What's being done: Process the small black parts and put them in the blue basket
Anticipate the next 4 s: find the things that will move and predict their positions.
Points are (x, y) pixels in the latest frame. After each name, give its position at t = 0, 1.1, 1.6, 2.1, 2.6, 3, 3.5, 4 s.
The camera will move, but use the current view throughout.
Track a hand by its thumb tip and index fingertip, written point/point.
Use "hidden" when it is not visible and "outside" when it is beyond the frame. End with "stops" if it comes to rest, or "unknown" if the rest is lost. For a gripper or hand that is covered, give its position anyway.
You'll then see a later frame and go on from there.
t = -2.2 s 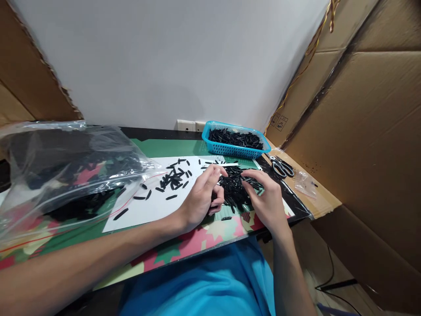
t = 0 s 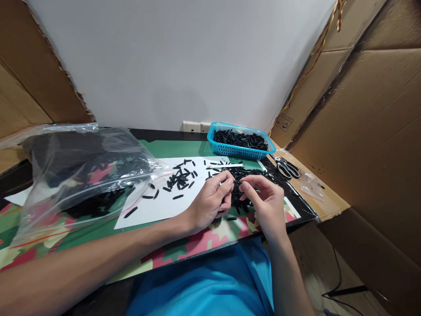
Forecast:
small black plastic part: (240, 183) (242, 183) (231, 131) hidden hidden hidden hidden hidden
small black plastic part: hidden hidden hidden hidden hidden (220, 199) (238, 188) (242, 183)
left hand: (235, 177)/(231, 191) (236, 179)/(229, 195) (225, 175)/(224, 189) (223, 168)/(227, 181) (228, 170)/(233, 181) (230, 172)/(234, 182) (236, 178)/(229, 191) (237, 181)/(232, 194)
right hand: (243, 183)/(241, 182) (243, 181)/(239, 188) (231, 129)/(233, 132) (225, 190)/(219, 190) (222, 201)/(221, 205) (224, 203)/(219, 208) (241, 187)/(240, 190) (244, 183)/(243, 185)

